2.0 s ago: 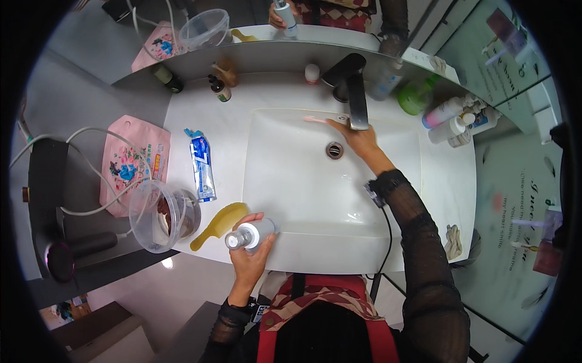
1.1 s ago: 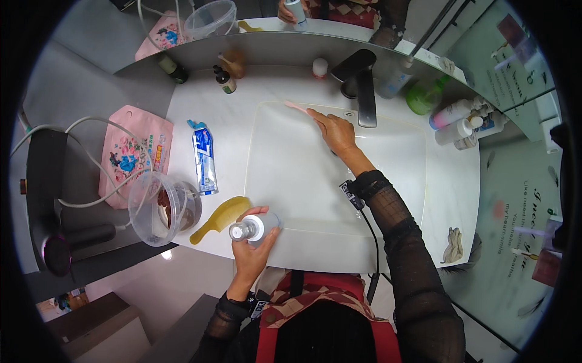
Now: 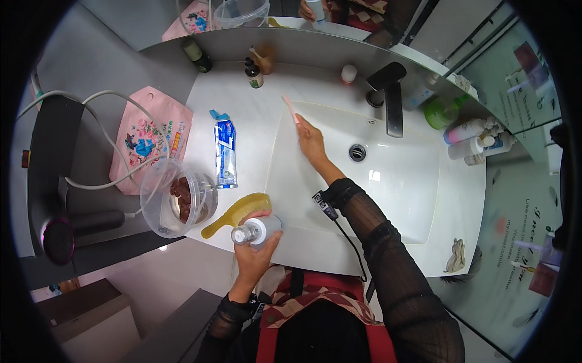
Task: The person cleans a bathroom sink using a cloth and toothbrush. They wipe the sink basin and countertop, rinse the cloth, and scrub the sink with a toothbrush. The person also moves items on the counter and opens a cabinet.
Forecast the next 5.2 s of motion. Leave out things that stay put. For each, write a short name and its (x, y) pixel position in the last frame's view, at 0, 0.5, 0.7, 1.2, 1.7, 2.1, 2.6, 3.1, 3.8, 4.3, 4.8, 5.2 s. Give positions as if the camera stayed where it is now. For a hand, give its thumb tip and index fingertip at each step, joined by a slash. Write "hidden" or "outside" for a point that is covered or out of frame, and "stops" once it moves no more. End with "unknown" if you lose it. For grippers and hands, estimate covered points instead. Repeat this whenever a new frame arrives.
pink toothbrush: (294, 114) (291, 125) (293, 134) (289, 117) (368, 129) (352, 122) (370, 123) (392, 137) (397, 130) (393, 136) (393, 135) (388, 125)
white spray bottle: (257, 231) (250, 231) (248, 230) (244, 233) (255, 227) (277, 225) (281, 225) (282, 223) (292, 228) (285, 225) (282, 222) (298, 220)
left hand: (280, 235)/(264, 214) (273, 234)/(257, 213) (271, 233)/(255, 213) (268, 238)/(251, 217) (277, 234)/(262, 212) (299, 232)/(284, 208) (304, 230)/(289, 208) (305, 228)/(289, 206) (313, 234)/(298, 210) (307, 231)/(294, 209) (306, 228)/(293, 206) (319, 228)/(310, 205)
right hand: (298, 129)/(297, 122) (298, 136)/(296, 126) (305, 143)/(301, 136) (298, 122)/(296, 113) (380, 140)/(378, 133) (364, 131)/(369, 128) (379, 122)/(381, 122) (393, 140)/(396, 139) (399, 134)/(398, 136) (392, 136)/(392, 139) (394, 138)/(394, 142) (396, 131)/(394, 139)

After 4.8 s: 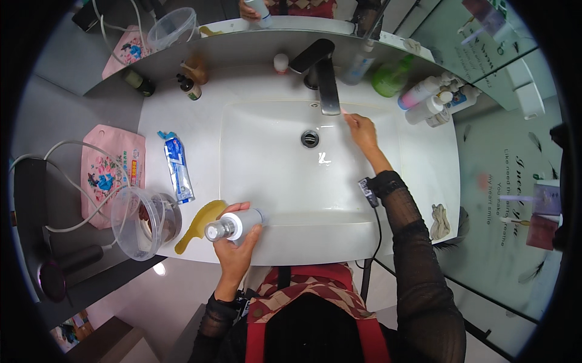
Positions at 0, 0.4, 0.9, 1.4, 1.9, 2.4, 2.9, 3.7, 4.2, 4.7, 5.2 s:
pink toothbrush: (344, 113) (336, 104) (342, 104) (351, 109) (376, 114) (375, 100) (365, 111) (351, 116) (330, 123) (361, 178) (365, 186)
white spray bottle: (235, 225) (251, 221) (272, 221) (277, 216) (282, 212) (276, 217) (271, 214) (267, 216) (239, 193) (161, 115) (158, 94)
left hand: (259, 227)/(242, 207) (273, 224)/(258, 203) (289, 226)/(272, 202) (294, 221)/(276, 198) (297, 216)/(282, 193) (291, 220)/(274, 197) (288, 218)/(272, 196) (284, 221)/(271, 199) (263, 198)/(246, 179) (178, 108)/(163, 112) (170, 88)/(158, 92)
right hand: (345, 116)/(347, 120) (345, 108)/(346, 117) (349, 108)/(352, 116) (355, 113)/(355, 120) (383, 120)/(383, 128) (378, 107)/(379, 115) (373, 114)/(373, 123) (356, 124)/(353, 135) (333, 130)/(334, 141) (367, 190)/(366, 198) (374, 199)/(375, 203)

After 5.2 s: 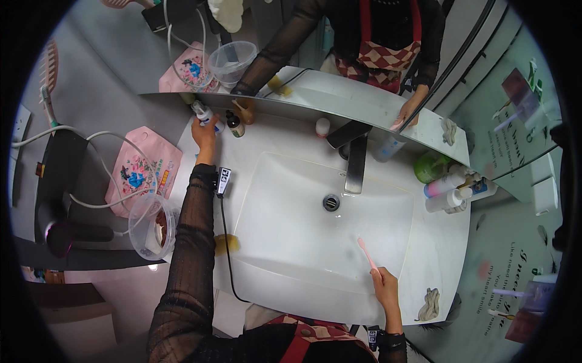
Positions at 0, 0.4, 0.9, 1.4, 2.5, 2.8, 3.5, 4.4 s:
pink toothbrush: (369, 258) (367, 263) (379, 335) (379, 308) (377, 357) (378, 361) (377, 362) (364, 361)
white spray bottle: (206, 117) (209, 120) (221, 126) stops
beige cabinet door: hidden hidden hidden (399, 305) (388, 331) (383, 339) (387, 336) (391, 327)
left hand: (218, 115)/(207, 114) (209, 116)/(197, 118) (315, 316)/(342, 295) (301, 305)/(341, 290) (304, 290)/(342, 288) (307, 286)/(342, 286) (303, 285)/(334, 277) (296, 285)/(331, 278)
right hand: (373, 272)/(374, 275) (368, 276)/(370, 275) (378, 328)/(368, 325) (379, 307)/(373, 296) (373, 353)/(370, 354) (374, 357)/(370, 359) outside/(389, 361) (369, 357)/(370, 352)

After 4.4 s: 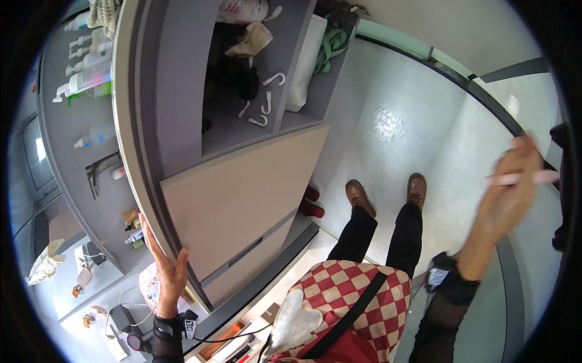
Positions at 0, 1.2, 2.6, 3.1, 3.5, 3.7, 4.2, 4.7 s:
pink toothbrush: (537, 177) (264, 243) (462, 265) hidden hidden hidden (448, 265) (273, 286)
beige cabinet door: (241, 195) (264, 174) (388, 225) hidden hidden hidden (361, 198) (361, 198)
beige cabinet door: (247, 263) (247, 263) (251, 252) (268, 270) (272, 281) (271, 280) (250, 263) (243, 273)
left hand: (183, 251)/(146, 225) (183, 227)/(148, 181) (267, 247)/(257, 228) (285, 261)/(280, 248) (302, 281)/(301, 266) (304, 281)/(300, 267) (283, 248)/(273, 234) (293, 295)/(300, 285)
right hand: (533, 155)/(522, 132) (257, 240)/(251, 247) (496, 246)/(472, 244) unknown

